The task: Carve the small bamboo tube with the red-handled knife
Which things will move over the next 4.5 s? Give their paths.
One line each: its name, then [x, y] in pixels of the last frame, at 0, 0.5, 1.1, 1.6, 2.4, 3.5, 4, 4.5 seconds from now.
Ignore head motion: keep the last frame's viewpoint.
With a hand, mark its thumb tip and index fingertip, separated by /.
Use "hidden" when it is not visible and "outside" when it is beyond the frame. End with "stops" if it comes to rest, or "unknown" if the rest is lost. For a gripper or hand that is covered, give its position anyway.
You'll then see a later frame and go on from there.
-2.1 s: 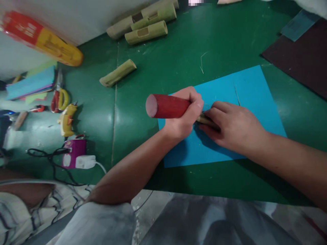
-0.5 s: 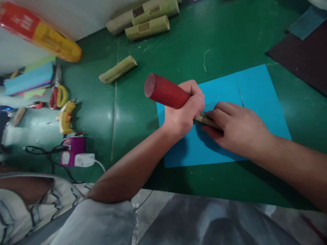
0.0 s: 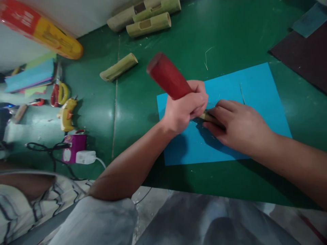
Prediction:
red-handled carving knife: [173, 82] [172, 88] [161, 86] [173, 89] [175, 81] [203, 114] [200, 98] hidden
small thin bamboo tube: [204, 116] [204, 116] [201, 116] [204, 117] [204, 117] [246, 76] [247, 74] [207, 112]
left hand: [213, 96]/[190, 112] [207, 86]/[196, 108] [207, 86]/[189, 110] [216, 89]/[196, 108] [214, 78]/[195, 106] [236, 111]/[202, 111] [213, 112]/[199, 113] unknown
right hand: [206, 121]/[209, 123] [207, 122]/[209, 122] [206, 121]/[209, 123] [207, 121]/[210, 122] [207, 122]/[212, 123] [217, 105]/[236, 76] [299, 67]/[320, 8] [218, 117]/[213, 110]

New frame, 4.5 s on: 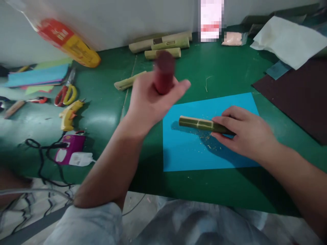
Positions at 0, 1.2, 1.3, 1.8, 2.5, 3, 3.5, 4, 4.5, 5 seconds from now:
red-handled carving knife: hidden [188, 115] [188, 116] [185, 124] [174, 105] [186, 114] [188, 116] [191, 118] [182, 106] [190, 111]
small thin bamboo tube: [205, 125] [207, 136] [207, 137] [207, 135] [199, 131] [203, 133] [204, 133] [208, 134] [201, 131] [204, 132]
right hand: [214, 130]/[210, 124] [206, 138]/[211, 138] [206, 138]/[211, 138] [204, 137]/[208, 138] [201, 135]/[207, 135] [203, 137]/[208, 136] [203, 136]/[208, 136] [204, 135]/[207, 135] stops

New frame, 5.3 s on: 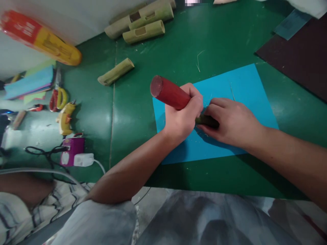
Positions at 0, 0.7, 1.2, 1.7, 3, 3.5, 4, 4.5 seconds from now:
red-handled carving knife: [173, 95] [173, 92] [172, 92] [174, 91] [164, 85] [176, 88] stops
left hand: [213, 82]/[193, 111] [209, 92]/[188, 114] [210, 91]/[196, 113] [211, 89]/[196, 110] [202, 90]/[188, 110] [217, 84]/[197, 111] [218, 82]/[196, 109] [212, 90]/[190, 112]

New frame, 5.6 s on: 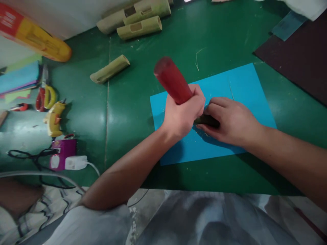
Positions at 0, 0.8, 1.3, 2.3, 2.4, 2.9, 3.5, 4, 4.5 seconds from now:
red-handled carving knife: [175, 84] [169, 89] [176, 89] [179, 88] [181, 87] [173, 86] [177, 88] [179, 93] [175, 84]
left hand: [207, 86]/[191, 109] [213, 90]/[189, 114] [213, 85]/[195, 109] [218, 89]/[196, 110] [224, 89]/[195, 112] [206, 89]/[195, 109] [208, 93]/[196, 110] [223, 88]/[195, 113] [205, 92]/[195, 108]

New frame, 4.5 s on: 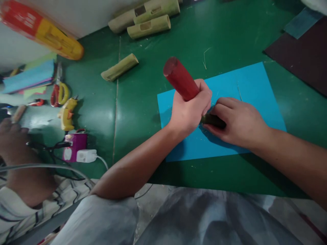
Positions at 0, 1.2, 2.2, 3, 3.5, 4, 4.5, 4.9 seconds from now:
red-handled carving knife: [183, 82] [184, 83] [185, 90] [186, 88] [181, 81] [174, 90] [177, 91] [178, 95]
left hand: [212, 90]/[202, 106] [214, 90]/[204, 106] [218, 91]/[203, 109] [215, 92]/[203, 109] [213, 96]/[198, 109] [210, 87]/[199, 106] [215, 84]/[198, 106] [213, 90]/[199, 110]

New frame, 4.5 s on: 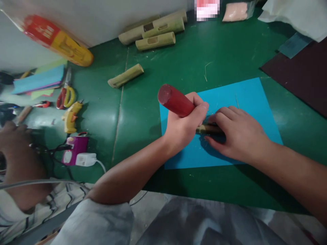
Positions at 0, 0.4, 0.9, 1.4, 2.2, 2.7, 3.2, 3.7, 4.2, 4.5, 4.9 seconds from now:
red-handled carving knife: [179, 103] [180, 107] [177, 107] [189, 119] [177, 101] [180, 98] [178, 105] [168, 109] [154, 94] [155, 93] [163, 92]
small thin bamboo tube: [202, 129] [204, 128] [204, 128] [212, 134] [203, 125] [204, 126] [203, 125] [201, 125] [195, 122] stops
left hand: [214, 98]/[198, 118] [212, 103]/[199, 121] [219, 96]/[199, 120] [221, 108]/[206, 125] [209, 100]/[193, 119] [209, 107]/[192, 121] [211, 103]/[195, 120] [200, 95]/[194, 118] [177, 65]/[181, 102] [180, 66]/[183, 105] [191, 71]/[186, 105]
right hand: [207, 133]/[208, 127] [205, 132]/[209, 130] [205, 132]/[208, 130] [205, 129]/[208, 129] [202, 129]/[207, 130] [202, 129]/[208, 130] [202, 129]/[208, 129] [203, 130]/[210, 128] [202, 124]/[201, 125] [214, 116]/[215, 124] [203, 125]/[199, 118]

